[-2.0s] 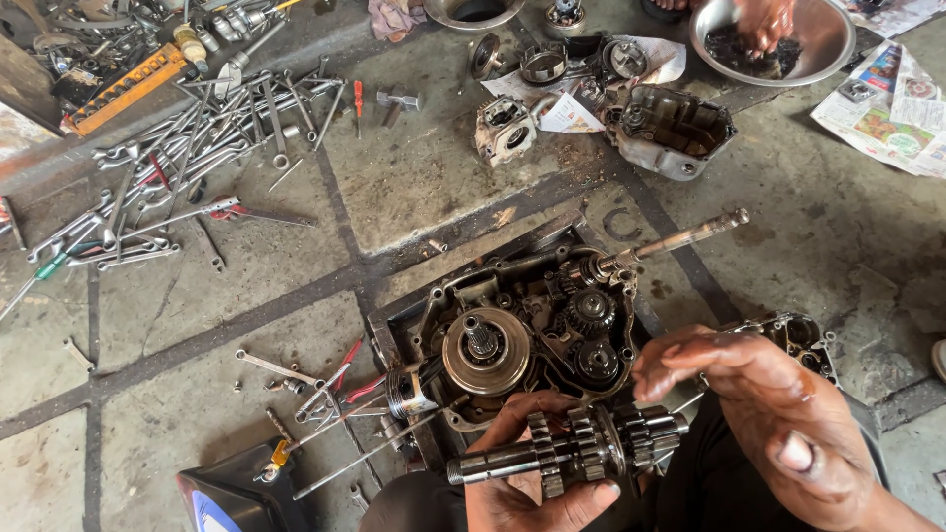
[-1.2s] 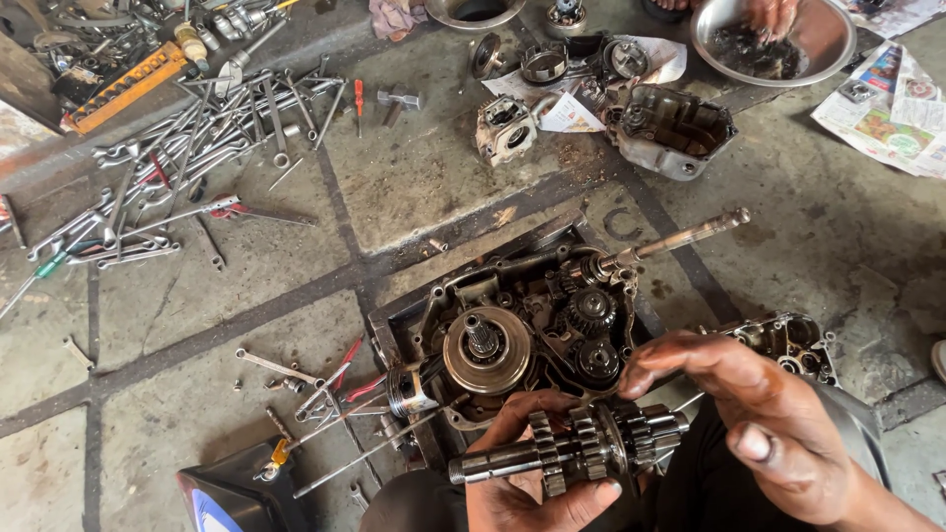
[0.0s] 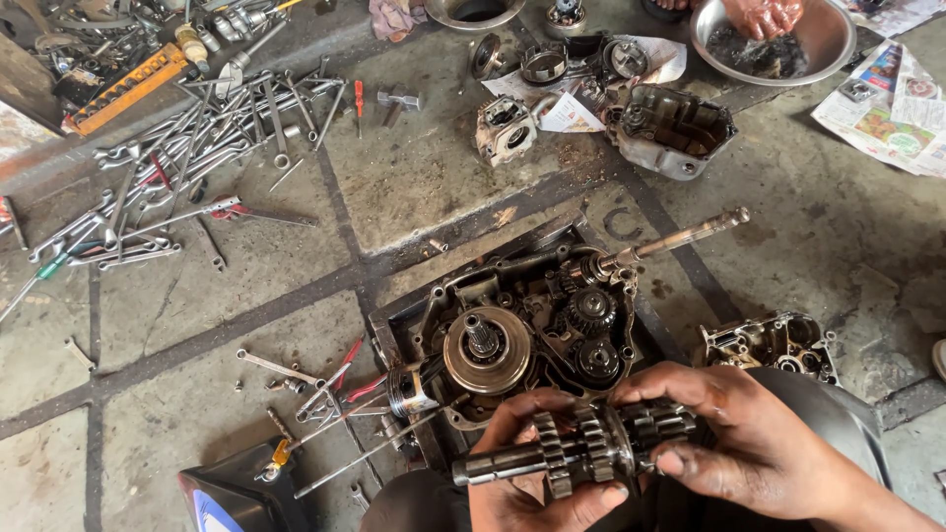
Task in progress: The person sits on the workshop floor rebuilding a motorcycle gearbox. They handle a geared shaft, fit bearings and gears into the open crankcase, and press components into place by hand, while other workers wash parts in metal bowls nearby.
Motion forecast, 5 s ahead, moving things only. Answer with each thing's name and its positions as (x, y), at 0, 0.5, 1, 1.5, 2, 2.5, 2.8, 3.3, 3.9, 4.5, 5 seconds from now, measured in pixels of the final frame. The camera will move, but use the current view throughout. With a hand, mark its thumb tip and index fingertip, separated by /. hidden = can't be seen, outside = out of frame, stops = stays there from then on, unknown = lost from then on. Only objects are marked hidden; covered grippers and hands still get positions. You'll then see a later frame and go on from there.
geared transmission shaft assembly: (579, 448) (583, 452) (584, 448) (585, 458) (587, 464) (591, 459) (597, 462) (601, 451) (591, 442) (596, 439) (594, 424)
left hand: (614, 486)/(566, 403) (619, 481)/(570, 397) (618, 480)/(569, 394) (628, 493)/(583, 402) (634, 495)/(588, 414) (641, 498)/(584, 396) (635, 495)/(589, 412) (638, 493)/(582, 393) (629, 487)/(563, 387) (627, 468)/(542, 366) (628, 463)/(559, 375)
right hand: (657, 459)/(622, 404) (649, 458)/(612, 404) (662, 459)/(645, 399) (673, 463)/(648, 410) (677, 469)/(647, 412) (679, 463)/(652, 409) (685, 465)/(656, 410) (691, 450)/(658, 397) (678, 455)/(654, 397) (680, 445)/(650, 393) (677, 430)/(653, 374)

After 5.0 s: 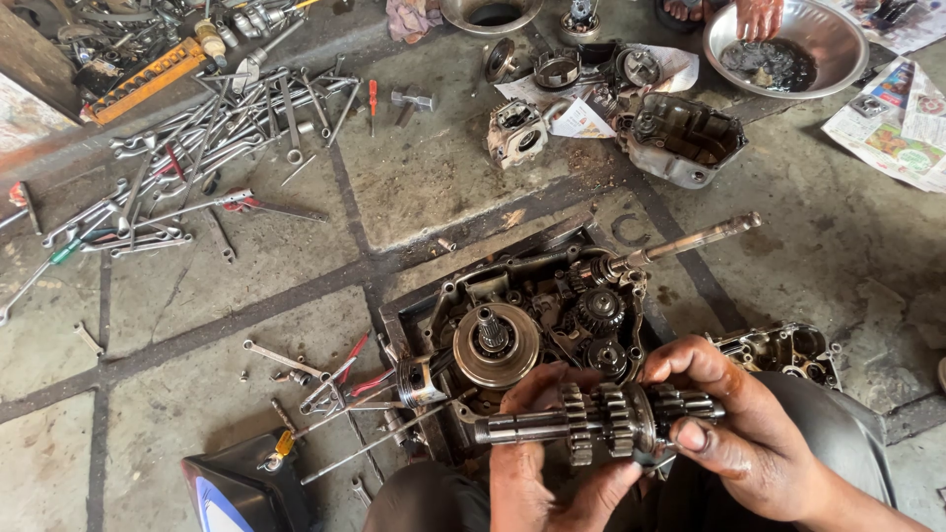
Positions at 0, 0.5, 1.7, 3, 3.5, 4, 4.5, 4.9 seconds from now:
geared transmission shaft assembly: (600, 421) (597, 414) (602, 419) (602, 413) (585, 420) (598, 406) (596, 410) (579, 413)
left hand: (634, 459)/(567, 372) (619, 452)/(564, 378) (635, 463)/(571, 407) (629, 442)/(540, 353) (598, 447)/(525, 368) (568, 420)/(542, 362) (567, 421)/(559, 384) (567, 428)/(554, 396)
right hand: (682, 430)/(659, 376) (677, 426)/(656, 375) (685, 419)/(657, 372) (677, 371)/(624, 375) (660, 408)/(609, 370) (668, 384)/(615, 349) (645, 432)/(644, 384) (610, 471)/(570, 374)

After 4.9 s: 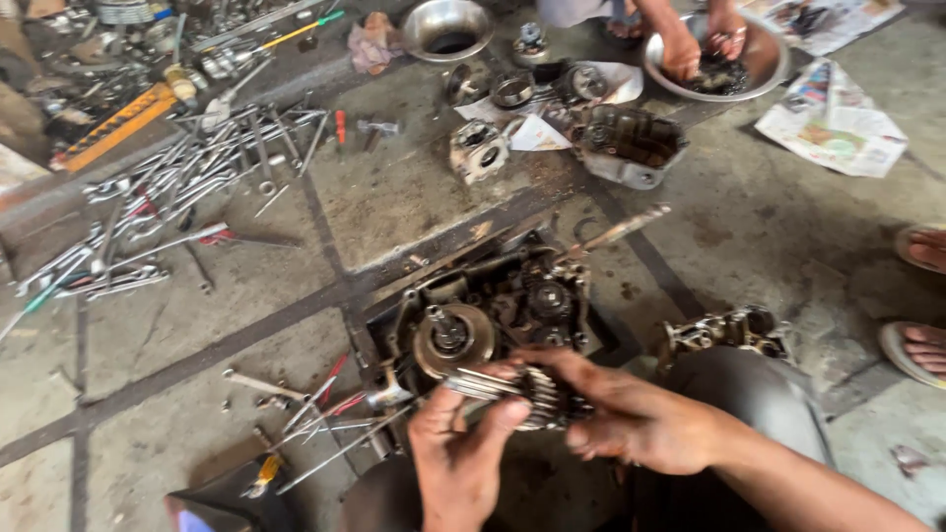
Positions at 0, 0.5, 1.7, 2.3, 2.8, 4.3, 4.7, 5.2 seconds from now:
geared transmission shaft assembly: (529, 395) outside hidden hidden hidden hidden hidden (731, 347)
long kick-start shaft with gear: (606, 239) (606, 239) (606, 239) (606, 239) (554, 188) (644, 259) (719, 318) (769, 358)
left hand: (521, 410)/(508, 381) (491, 405)/(488, 373) (418, 407)/(411, 385) (426, 336)/(394, 309) (472, 279)/(429, 250) (552, 328)/(506, 272) (517, 334)/(474, 276) (519, 350)/(484, 293)
right hand: (558, 443)/(518, 358) outside (687, 321)/(731, 336) (691, 212)/(700, 190) (642, 52)/(642, 75) (818, 121)/(804, 149) (728, 319)/(721, 312) (722, 453)/(712, 439)

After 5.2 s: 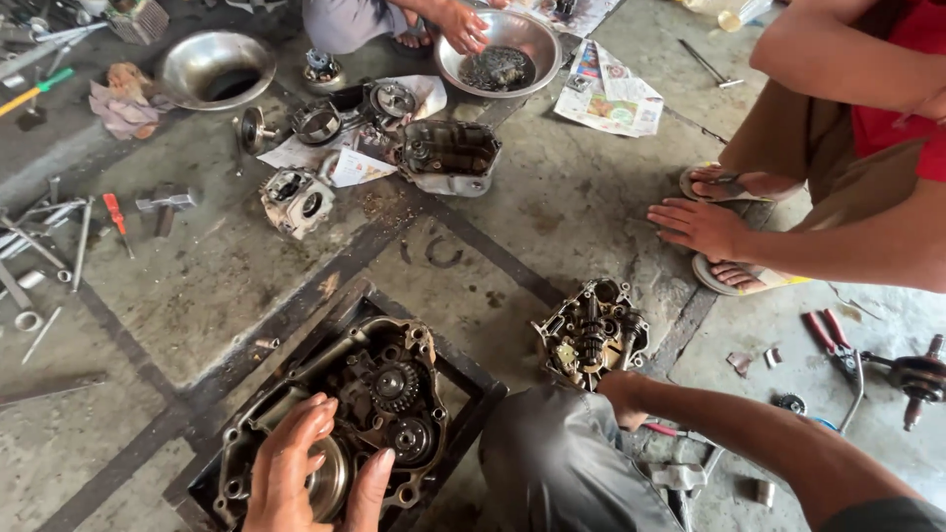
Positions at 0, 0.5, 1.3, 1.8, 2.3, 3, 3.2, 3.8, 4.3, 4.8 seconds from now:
left hand: (377, 449)/(319, 396) (386, 451)/(339, 410) (287, 458)/(218, 430) (306, 458)/(236, 424) (319, 455)/(247, 418) (332, 448)/(261, 410) (337, 453)/(267, 408) (331, 462)/(267, 408) (335, 467)/(271, 407) (339, 467)/(272, 406)
right hand: (612, 431)/(601, 420) (615, 411)/(570, 384) (359, 348)/(328, 326) (450, 383)/(383, 370) (433, 379)/(380, 356) (422, 368)/(390, 348) (424, 367)/(396, 346) (421, 367)/(395, 345) (424, 367)/(401, 344) (416, 365)/(386, 346)

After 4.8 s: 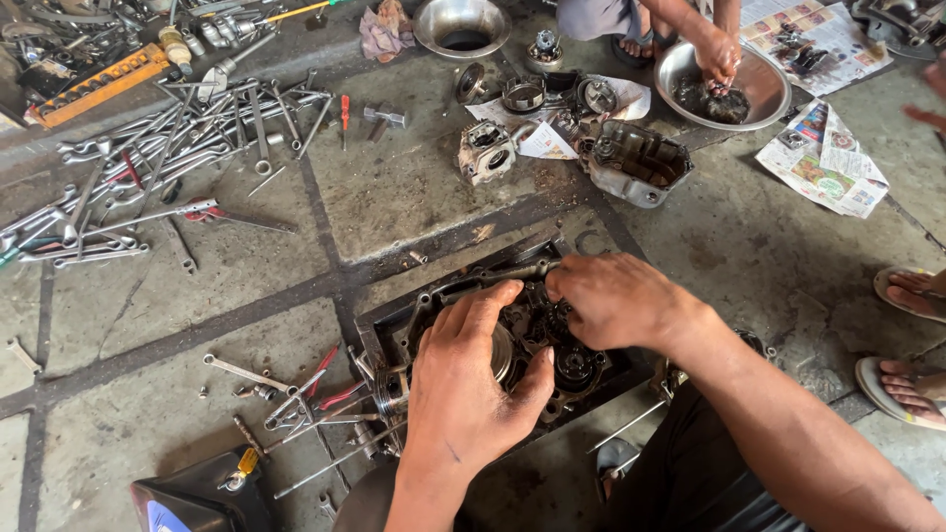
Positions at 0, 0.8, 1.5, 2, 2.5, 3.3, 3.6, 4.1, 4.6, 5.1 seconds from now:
round toothed steel gear: (568, 321) (568, 321) (568, 321) (568, 321) (568, 321) (568, 321) (568, 321) (576, 307) (578, 296) (588, 297)
left hand: (538, 352)/(508, 283) (554, 340)/(539, 299) (414, 338)/(423, 313) (390, 359)/(392, 326) (411, 363)/(400, 319) (544, 328)/(510, 279) (548, 329)/(515, 272) (550, 325)/(513, 271) (551, 327)/(512, 273) (577, 337)/(537, 277)
right hand: (582, 320)/(561, 293) (577, 325)/(535, 311) (752, 469)/(761, 472) (747, 415)/(756, 401) (733, 413)/(735, 391) (640, 336)/(615, 292) (583, 337)/(556, 290) (583, 332)/(558, 288) (582, 322)/(566, 272) (626, 278)/(585, 293)

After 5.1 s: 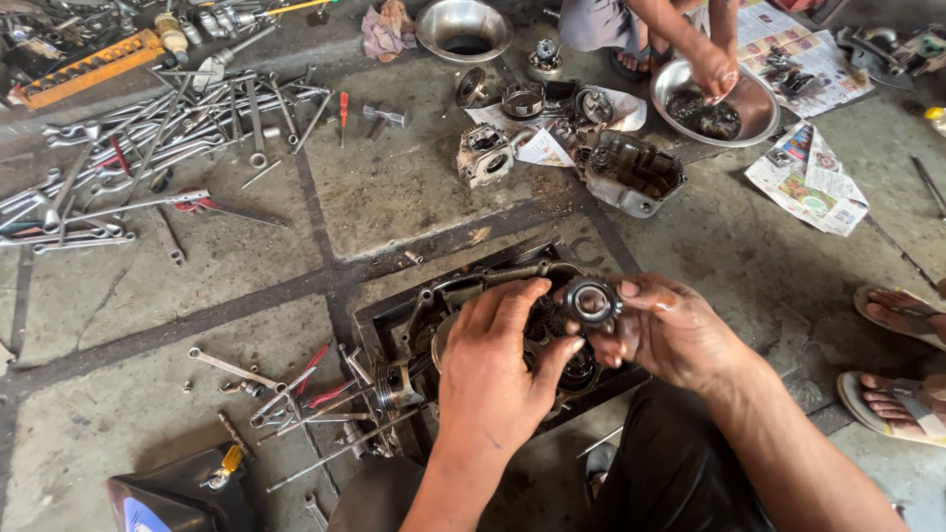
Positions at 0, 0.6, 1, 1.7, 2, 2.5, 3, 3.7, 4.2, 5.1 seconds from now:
round toothed steel gear: (590, 303) (574, 343) (571, 332) (530, 300) (513, 299) (518, 300) (521, 299) (517, 297) (526, 301) (501, 330)
left hand: (578, 342)/(540, 281) (570, 340)/(552, 318) (569, 336)/(545, 319) (531, 316)/(518, 299) (511, 310)/(505, 281) (519, 307)/(511, 278) (522, 306)/(514, 276) (525, 306)/(518, 273) (545, 313)/(532, 274) (454, 283)/(533, 272)
right hand: (627, 286)/(584, 299) (611, 332)/(565, 339) (600, 335)/(571, 336) (616, 309)/(596, 287) (593, 335)/(578, 297) (584, 332)/(568, 302) (584, 331)/(560, 303) (586, 324)/(573, 299) (585, 327)/(560, 286) (589, 337)/(583, 289)

